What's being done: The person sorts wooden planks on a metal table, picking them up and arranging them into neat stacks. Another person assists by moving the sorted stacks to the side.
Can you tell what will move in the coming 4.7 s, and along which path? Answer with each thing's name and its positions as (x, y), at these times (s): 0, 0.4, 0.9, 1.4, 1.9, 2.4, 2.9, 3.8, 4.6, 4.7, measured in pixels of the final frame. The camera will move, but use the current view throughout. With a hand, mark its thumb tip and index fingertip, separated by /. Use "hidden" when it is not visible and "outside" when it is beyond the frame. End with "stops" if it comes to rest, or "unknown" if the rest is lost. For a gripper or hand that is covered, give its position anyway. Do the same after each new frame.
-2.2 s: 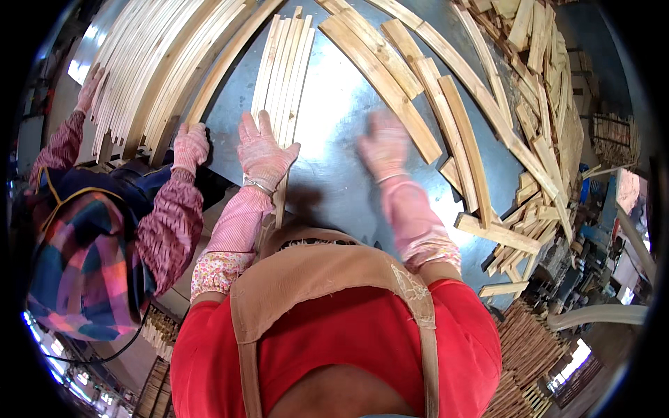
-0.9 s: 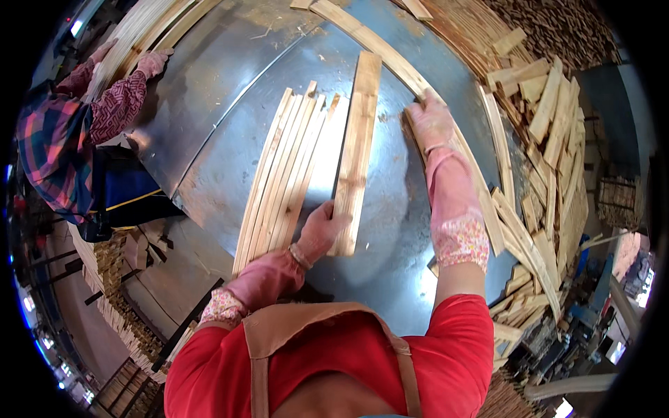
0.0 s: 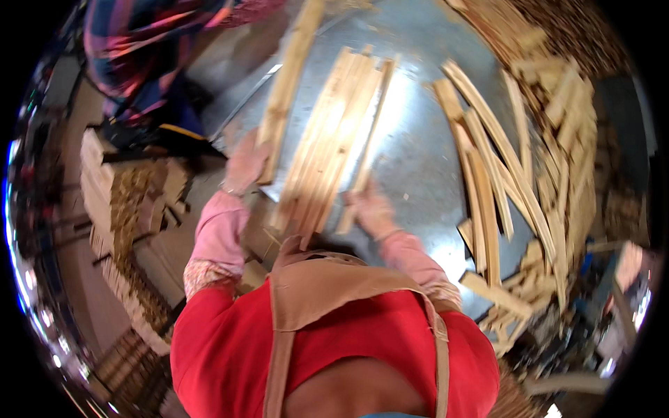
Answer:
stack of wooden planks: (327, 144) (323, 139) (330, 141) (328, 134) (339, 133) stops
pale wooden plank: (371, 141) (358, 149) (358, 149) hidden hidden hidden hidden hidden hidden hidden
wooden plank: (462, 152) (471, 160) (432, 173) (369, 140) (357, 135) hidden hidden hidden hidden hidden
wooden plank: hidden hidden (466, 160) (412, 164) (354, 144) (371, 136) (371, 136) hidden hidden hidden
tan wooden plank: (487, 214) (487, 214) (487, 214) (487, 214) (501, 211) (431, 171) (405, 151) hidden hidden hidden
pale wooden plank: (491, 172) (491, 172) (491, 172) (491, 172) (491, 172) (497, 163) (428, 170) (399, 115) (280, 89) (280, 89)
long wooden plank: hidden hidden hidden hidden hidden hidden (475, 99) (475, 99) (463, 128) (465, 129)
tan wooden plank: hidden hidden hidden hidden hidden hidden (511, 183) (511, 183) (473, 181) (465, 196)
left hand: (268, 145)/(263, 130) (272, 178)/(271, 168) (419, 197)/(411, 183) (354, 190)/(342, 169) (344, 199)/(341, 165) (406, 186)/(397, 175) (391, 191)/(385, 176) (364, 199)/(355, 173) (371, 215)/(372, 204) (366, 238)/(373, 220)
right hand: (350, 194)/(368, 175) (461, 202)/(478, 187) (448, 163)/(455, 158) (416, 176)/(427, 163) (482, 224)/(496, 217) (489, 188)/(501, 180) (425, 186)/(430, 174) (372, 159)/(386, 144) (469, 159)/(477, 148) (467, 158)/(464, 155)

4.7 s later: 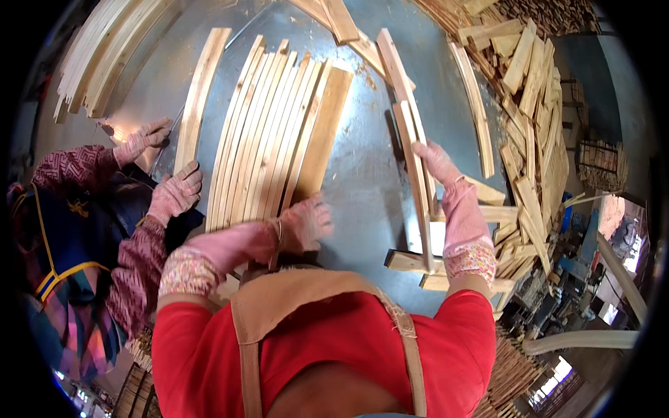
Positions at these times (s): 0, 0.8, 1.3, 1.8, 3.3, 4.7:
long wooden plank: (408, 110) (340, 157) hidden hidden hidden hidden
tan wooden plank: (417, 183) (362, 172) hidden hidden hidden hidden
wooden plank: (364, 48) (364, 48) (347, 52) (303, 111) hidden hidden
short wooden plank: (338, 18) (338, 18) (338, 18) (338, 18) (222, 153) (239, 115)
bundle of wooden planks: hidden hidden (330, 162) (280, 104) (332, 149) (315, 108)
left hand: (315, 245)/(319, 225) (327, 215)/(321, 200) (296, 232)/(290, 209) (286, 185)/(269, 161) (226, 153)/(232, 163) (297, 171)/(283, 136)
right hand: (414, 142)/(412, 138) (344, 189)/(355, 182) (372, 83)/(387, 70) (307, 161)/(313, 143) (325, 160)/(332, 149) (376, 163)/(398, 159)

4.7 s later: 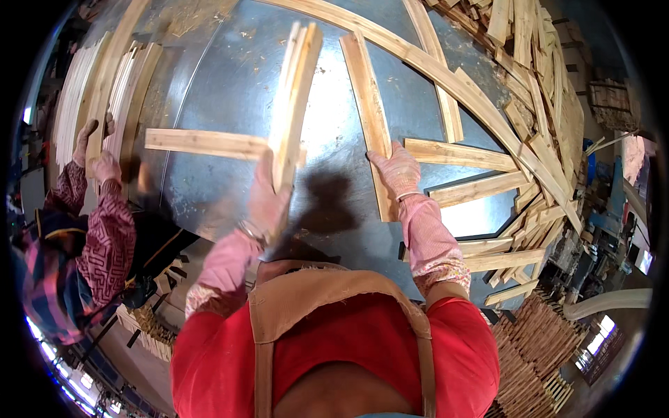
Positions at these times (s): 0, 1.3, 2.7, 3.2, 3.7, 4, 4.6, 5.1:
bundle of wooden planks: (291, 115) (311, 136) (290, 192) (290, 192) (303, 177) (290, 172) (295, 159) (312, 173)
wooden plank: (371, 123) (354, 126) (307, 203) hidden hidden hidden hidden hidden
wide wooden plank: hidden (432, 190) (364, 137) (265, 131) (226, 155) stops
wooden plank: hidden hidden (385, 222) (396, 200) (355, 183) (339, 191) (305, 153) hidden
pale wooden plank: hidden hidden hidden hidden (526, 188) (526, 188) (526, 188) (481, 183)
left hand: (287, 182)/(267, 152) (314, 213)/(296, 181) (291, 206)/(282, 170) (257, 180)/(234, 157) (310, 219)/(292, 177) (296, 211)/(284, 176) (295, 219)/(262, 180) (386, 210)/(376, 172)
right hand: (368, 155)/(394, 143) (318, 210)/(331, 188) (387, 210)/(394, 173) (378, 193)/(418, 184) (345, 189)/(372, 171) (344, 193)/(334, 175) (325, 196)/(325, 178) (459, 174)/(454, 161)

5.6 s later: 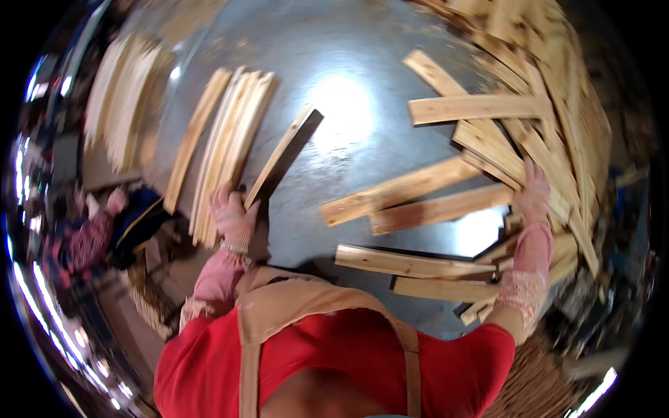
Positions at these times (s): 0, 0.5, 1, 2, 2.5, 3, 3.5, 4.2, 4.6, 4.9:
bundle of wooden planks: (230, 146) (236, 146) (251, 161) (230, 174) (235, 150) (188, 129) stops
pale wooden plank: (278, 155) (229, 156) hidden hidden hidden hidden hidden hidden hidden hidden
pair of wooden planks: (502, 162) (391, 140) (270, 146) hidden hidden hidden hidden hidden hidden hidden
pale wooden plank: hidden hidden (347, 227) (347, 227) (347, 227) (519, 137) (525, 139) (287, 164) (228, 203) (216, 215)
short wooden plank: (476, 108) (476, 108) (476, 108) (476, 108) (476, 108) (476, 108) (481, 91) (305, 142) hidden hidden
bundle of wooden planks: hidden hidden hidden hidden hidden hidden hidden (301, 150) (292, 158) (269, 162)
left hand: (257, 203)/(240, 192) (241, 196)/(208, 168) (236, 152)/(229, 136) (172, 184)/(180, 163) (191, 190)/(194, 177) (267, 155)/(260, 124) (425, 103)/(439, 72) (291, 208)/(299, 189) (286, 212)/(296, 189) (248, 201)/(268, 197)
right hand: (520, 190)/(529, 155) (394, 153)/(408, 140) (249, 136)/(284, 136) (225, 187)/(243, 154) (227, 204)/(239, 176) (464, 146)/(507, 163) (492, 156)/(509, 181) (318, 191)/(346, 180) (304, 178)/(327, 166) (292, 187)/(308, 171)

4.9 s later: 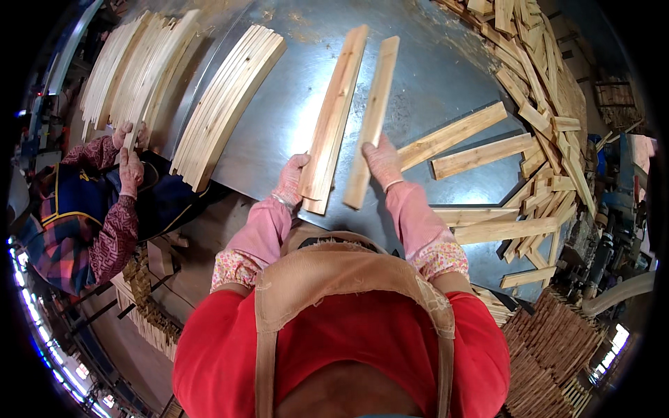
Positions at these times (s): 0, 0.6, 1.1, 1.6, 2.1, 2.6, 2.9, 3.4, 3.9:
bundle of wooden planks: (333, 120) (321, 115) (341, 111) (337, 117) (343, 120) (318, 128) (311, 132) (286, 106) (274, 100)
knotty wooden plank: (452, 135) (453, 138) (393, 129) (334, 122) hidden hidden hidden hidden hidden
knotty wooden plank: (483, 155) (483, 155) (483, 155) (463, 161) (369, 130) hidden hidden hidden hidden
wooden plank: (504, 230) (504, 230) (504, 230) (504, 230) (504, 230) (462, 171) (332, 134) (302, 97) hidden
wooden plank: hidden hidden hidden hidden hidden hidden (453, 62) (453, 62) (379, 32)
left hand: (313, 160)/(328, 157) (324, 180)/(306, 144) (323, 181)/(310, 143) (327, 181)/(310, 140) (333, 183)/(312, 141) (299, 150)/(315, 142) (282, 155)/(302, 151) (286, 171)/(266, 145) (278, 176)/(253, 147)
right hand: (361, 141)/(369, 130) (414, 142)/(441, 132) (369, 172)/(386, 157) (445, 161)/(465, 162) (466, 190)/(490, 194) (444, 185)/(465, 173) (328, 143)/(336, 125) (297, 152)/(311, 131) (375, 117)/(398, 100)

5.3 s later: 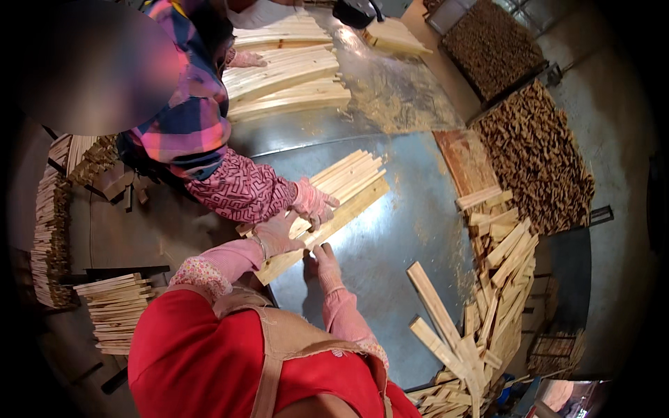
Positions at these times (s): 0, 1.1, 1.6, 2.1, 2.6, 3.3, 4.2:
wooden plank: (326, 228) (337, 190) (360, 203) (355, 213) hidden hidden hidden
tan wooden plank: (437, 308) (402, 236) (399, 240) (358, 215) hidden hidden hidden
short wooden plank: (439, 348) (439, 348) (439, 348) (399, 303) (353, 220) hidden hidden
small bundle of planks: hidden hidden hidden hidden (335, 218) (310, 170) (294, 139)
left hand: (301, 247)/(296, 210) (270, 223)/(270, 199) (307, 241)/(308, 238) (314, 243)/(313, 233) (316, 236)/(314, 243) (283, 240)/(281, 218) (278, 238)/(278, 215)
right hand: (315, 246)/(315, 250) (409, 270)/(427, 258) (385, 263)/(390, 264) (397, 318)/(413, 303) (324, 231)/(337, 233) (283, 183)/(304, 183) (424, 246)/(440, 241)

